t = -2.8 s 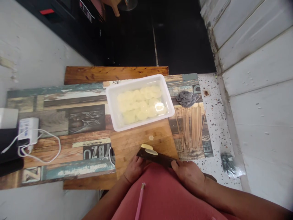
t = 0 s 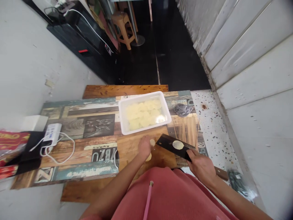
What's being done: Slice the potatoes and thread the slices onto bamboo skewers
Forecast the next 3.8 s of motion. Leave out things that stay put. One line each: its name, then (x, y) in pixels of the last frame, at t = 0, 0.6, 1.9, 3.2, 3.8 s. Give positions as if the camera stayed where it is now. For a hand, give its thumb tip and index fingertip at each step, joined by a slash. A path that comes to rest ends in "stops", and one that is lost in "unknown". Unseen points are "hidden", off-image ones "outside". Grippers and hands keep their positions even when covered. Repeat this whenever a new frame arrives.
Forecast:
cleaver with wooden handle: (185, 151) (182, 145) (183, 147) (166, 160) (165, 162)
peeled potato: (148, 157) (148, 157) (148, 157) hidden (150, 150)
thin potato slice: (178, 145) (171, 138) hidden hidden hidden
left hand: (151, 145)/(150, 141) (162, 142)/(162, 133) (139, 131)/(142, 125) (147, 162)/(151, 157) (147, 162)/(149, 160)
right hand: (191, 159)/(189, 156) (186, 150)/(183, 147) (189, 154)/(188, 152) (177, 167)/(174, 167) (172, 168)/(174, 170)

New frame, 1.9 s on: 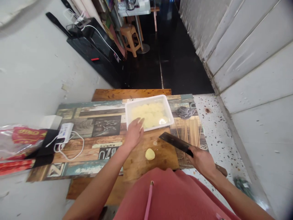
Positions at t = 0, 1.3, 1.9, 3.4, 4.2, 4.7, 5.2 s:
cleaver with wooden handle: (184, 147) (168, 159) (167, 161) (162, 158) (167, 162) (166, 161) (162, 157)
left hand: (143, 130)/(146, 124) (150, 161)/(154, 156) (150, 161)/(152, 159) (151, 162)/(154, 156) (152, 164)/(153, 161) (151, 163)/(154, 159) (152, 163)/(155, 156)
right hand: (190, 153)/(190, 151) (178, 166)/(176, 166) (174, 167)/(176, 168) (172, 161)/(171, 162) (178, 167)/(176, 169) (177, 166)/(175, 168) (172, 159)/(171, 161)

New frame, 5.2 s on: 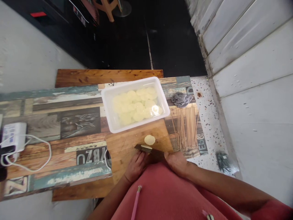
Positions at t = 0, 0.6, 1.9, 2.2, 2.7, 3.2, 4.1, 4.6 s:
cleaver with wooden handle: (158, 154) (164, 160) (164, 161) (163, 159) (156, 155) (162, 159) (161, 159) (160, 151)
left hand: (146, 162)/(150, 154) (146, 162)/(147, 157) (145, 161)/(146, 158) (146, 162)/(147, 157) (146, 162)/(148, 155) (145, 162)/(147, 156) (145, 162)/(147, 156) (147, 163)/(148, 154)
right hand: (169, 156)/(168, 157) (176, 166)/(174, 167) (177, 165)/(175, 167) (175, 164)/(173, 165) (169, 159)/(167, 160) (173, 164)/(172, 167) (173, 164)/(171, 165) (166, 156)/(167, 156)

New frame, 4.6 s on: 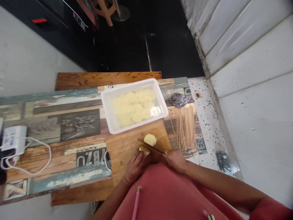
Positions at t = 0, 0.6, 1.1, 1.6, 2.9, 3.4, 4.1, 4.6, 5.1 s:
cleaver with wooden handle: (159, 152) (161, 161) (159, 159) (154, 154) (162, 163) (163, 163) (161, 161) (158, 158) (162, 153)
right hand: (165, 156)/(166, 156) (172, 166)/(172, 167) (171, 164)/(169, 165) (164, 157)/(163, 159) (174, 168)/(173, 171) (173, 169)/(174, 171) (173, 166)/(172, 167) (170, 163)/(168, 165) unknown

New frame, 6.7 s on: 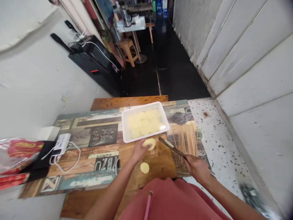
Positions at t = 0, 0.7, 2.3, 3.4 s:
cleaver with wooden handle: (178, 152) (174, 152) (159, 165) (157, 164)
peeled potato: (145, 167) (145, 167) (144, 156) (145, 157)
thin potato slice: (169, 144) (158, 143) hidden hidden
left hand: (150, 144)/(149, 141) (155, 147)/(156, 149) (146, 157)/(145, 162) (147, 160)/(146, 165)
right hand: (185, 159)/(185, 160) (178, 153)/(174, 149) (164, 166)/(164, 167) (163, 168)/(163, 166)

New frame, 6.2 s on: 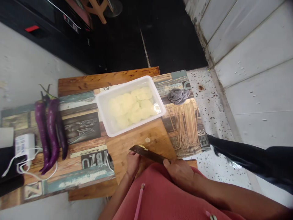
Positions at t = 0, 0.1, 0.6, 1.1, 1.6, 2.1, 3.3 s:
cleaver with wooden handle: (157, 158) (157, 159) (153, 154) (157, 158) (158, 158) (150, 152) (157, 160)
right hand: (169, 168)/(165, 163) (170, 169)/(166, 164) (164, 161)/(162, 159) (170, 167)/(167, 165) (171, 169)/(168, 166) (162, 159)/(160, 157) (170, 170)/(167, 167)

